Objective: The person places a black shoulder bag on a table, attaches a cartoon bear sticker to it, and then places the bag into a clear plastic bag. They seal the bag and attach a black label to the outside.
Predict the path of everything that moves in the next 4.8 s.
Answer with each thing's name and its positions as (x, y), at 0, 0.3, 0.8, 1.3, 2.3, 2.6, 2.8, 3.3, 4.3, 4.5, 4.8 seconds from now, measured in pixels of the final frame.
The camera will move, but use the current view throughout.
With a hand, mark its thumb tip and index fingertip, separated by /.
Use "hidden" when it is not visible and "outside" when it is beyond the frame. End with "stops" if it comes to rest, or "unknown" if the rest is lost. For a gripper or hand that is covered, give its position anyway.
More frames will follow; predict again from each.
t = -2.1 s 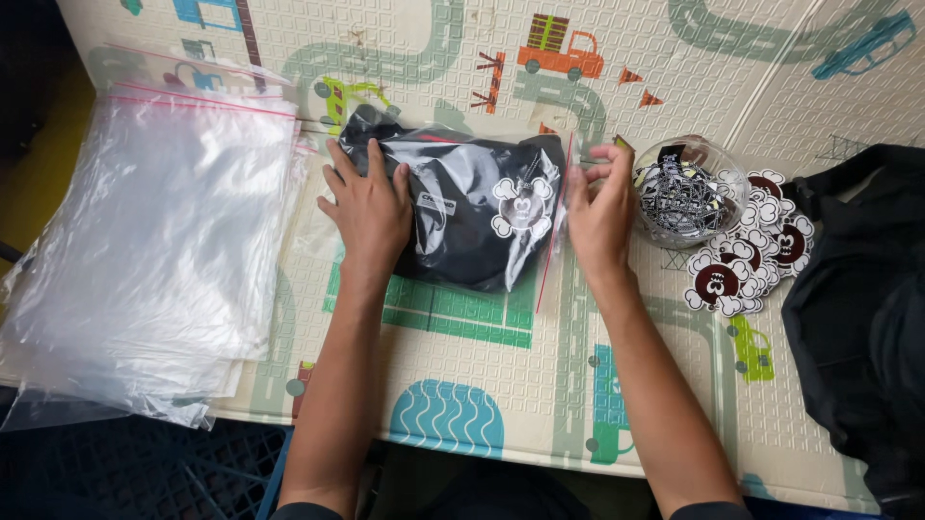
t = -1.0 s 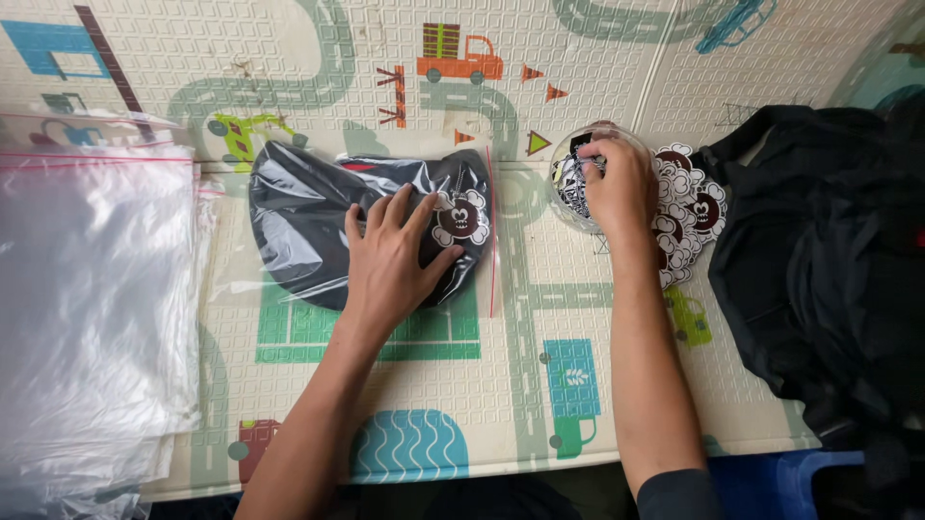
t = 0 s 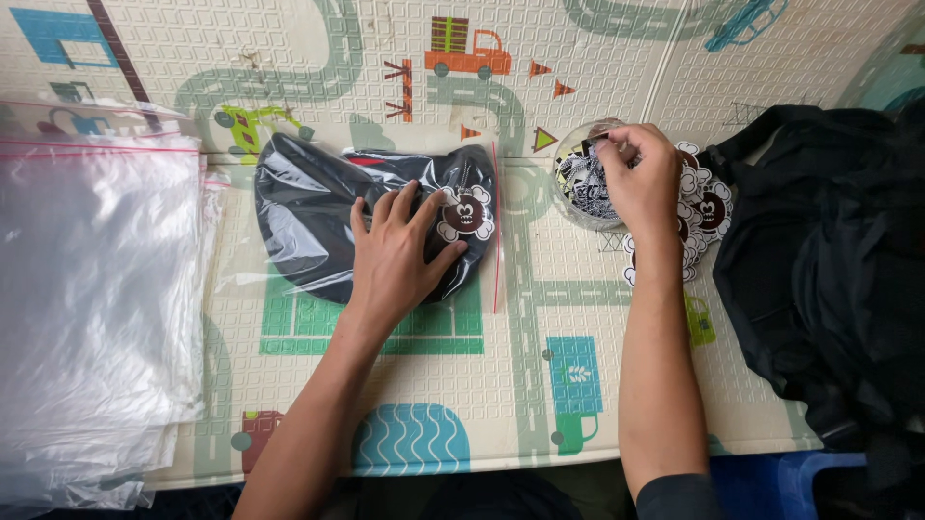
black label with white lettering: (600, 139) (620, 131) (546, 135) (448, 179) (408, 199) (405, 187) (409, 188) (422, 176) (426, 182) stops
left hand: (463, 247)/(441, 194) (463, 249)/(441, 194) (465, 217)/(437, 170) (402, 185)/(402, 196) (427, 198)/(427, 216) (421, 201)/(425, 215) (428, 201)/(432, 216) (449, 217)/(449, 231) (446, 230)/(450, 245) (454, 233)/(457, 245) (457, 232)/(455, 246)
right hand: (607, 147)/(603, 141) (651, 111)/(650, 95) (590, 129)/(593, 124) (505, 170)/(496, 172) (455, 201)/(451, 211) (447, 216)/(446, 224) (450, 212)/(451, 211) (448, 215)/(447, 221) (478, 203)/(477, 214) (479, 203)/(473, 213) (461, 218)/(462, 231)

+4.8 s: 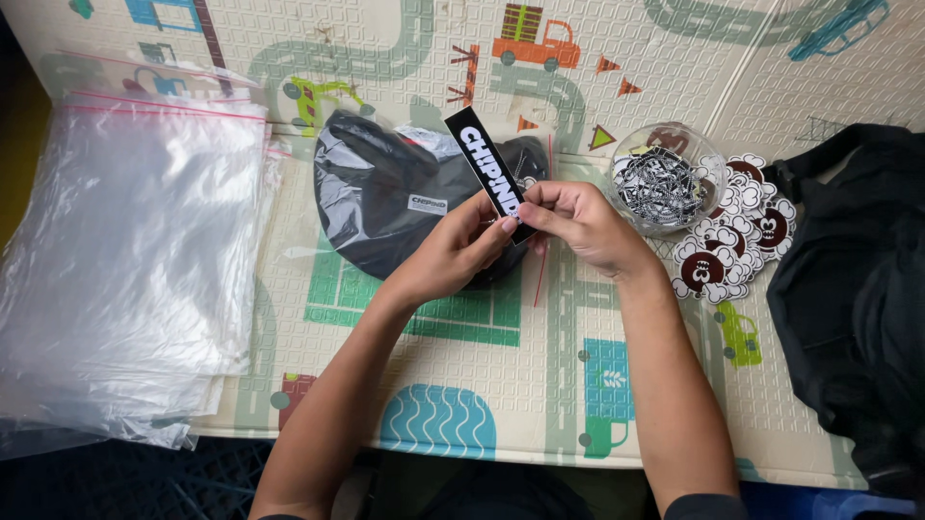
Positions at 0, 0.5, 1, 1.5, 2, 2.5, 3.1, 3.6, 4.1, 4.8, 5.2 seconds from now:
black label with white lettering: (490, 173) (479, 151) (470, 144) (598, 169) (542, 209) (408, 221) (400, 227) stops
left hand: (513, 220)/(509, 235) (500, 203)/(492, 216) (497, 195)/(489, 206) (509, 233)/(513, 227) (501, 197)/(503, 191) (512, 212)/(516, 203) (523, 252)/(518, 194) (522, 260)/(518, 214) stops
right hand: (517, 207)/(516, 220) (507, 202)/(514, 209) (504, 192)/(511, 164) (637, 189)/(626, 169) (586, 217)/(566, 199) (523, 201)/(498, 175) (527, 189)/(525, 189) (539, 157)/(544, 148) (555, 156)/(552, 159) stops

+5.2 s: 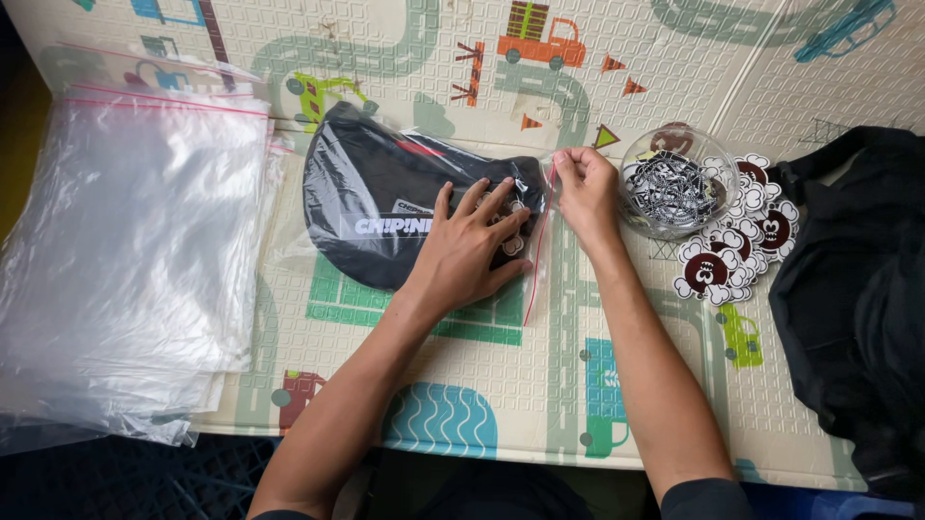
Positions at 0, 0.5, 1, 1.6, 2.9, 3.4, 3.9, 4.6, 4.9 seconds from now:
left hand: (527, 266)/(530, 215) (527, 266)/(530, 213) (527, 266)/(528, 213) (528, 264)/(528, 208) (525, 261)/(529, 205) (527, 260)/(527, 205) (526, 260)/(527, 205) (466, 209)/(450, 150) (471, 207)/(442, 150)
right hand: (560, 153)/(553, 161) (559, 160)/(553, 169) (558, 169)/(557, 176) (556, 177)/(553, 187) (552, 196)/(552, 205) (555, 198)/(553, 205) (549, 197)/(550, 206) (557, 187)/(554, 196) (553, 191)/(552, 193)

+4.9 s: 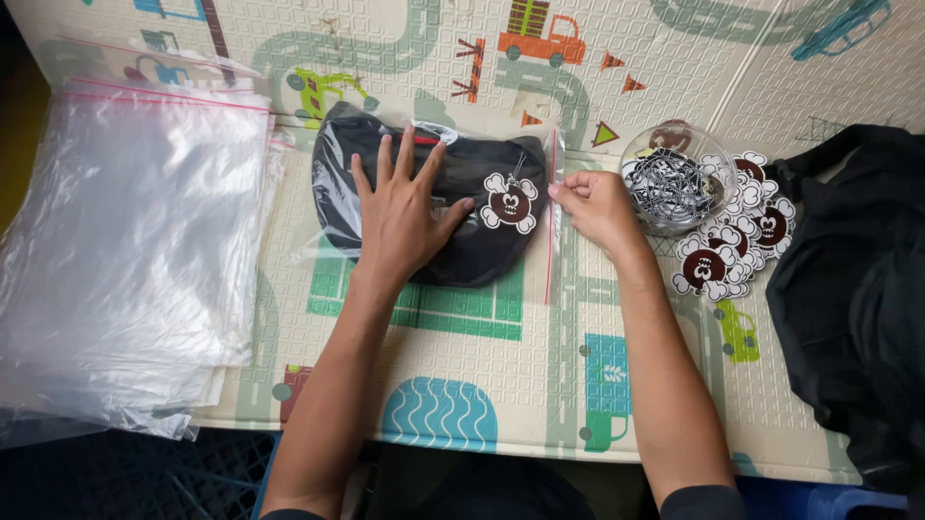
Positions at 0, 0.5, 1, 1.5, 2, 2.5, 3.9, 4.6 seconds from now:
right hand: (552, 187)/(551, 189) (555, 187)/(553, 189) (556, 193)/(553, 199) (555, 175)/(551, 181) (555, 191)/(555, 195) (558, 185)/(555, 189) (558, 207)/(558, 221) (554, 203)/(556, 213)

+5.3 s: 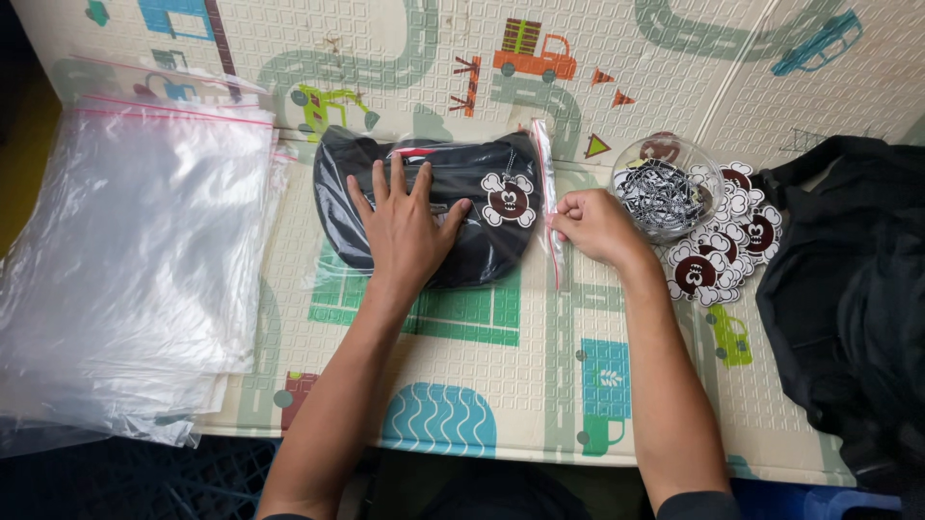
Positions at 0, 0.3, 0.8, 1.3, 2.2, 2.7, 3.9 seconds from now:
left hand: (467, 203)/(428, 166) (467, 202)/(428, 165) (469, 203)/(429, 165) (467, 205)/(430, 166) (469, 205)/(431, 167) (476, 211)/(438, 160) (459, 235)/(436, 179)
right hand: (551, 225)/(553, 226) (552, 229)/(554, 235) (554, 234)/(552, 239) (554, 244)/(558, 255) (554, 263)/(561, 275) (568, 222)/(569, 217) (450, 224)/(447, 186)

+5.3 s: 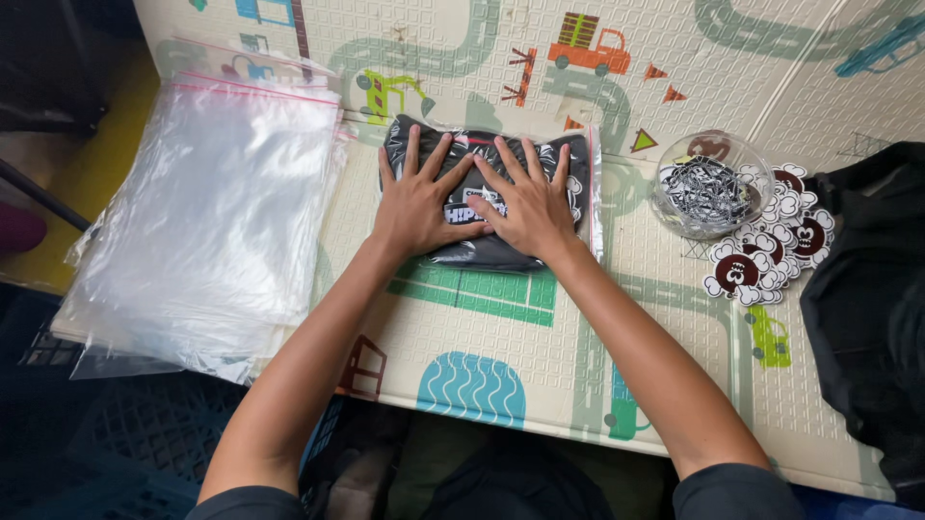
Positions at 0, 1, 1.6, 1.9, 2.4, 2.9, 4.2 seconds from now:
left hand: (486, 231)/(472, 159) (502, 240)/(480, 172) (496, 205)/(471, 166) stops
right hand: (467, 201)/(475, 160) (487, 221)/(503, 172) (614, 237)/(615, 259) (595, 287)/(598, 297) (596, 270)/(594, 286) (596, 275)/(598, 289) (595, 236)/(599, 277)

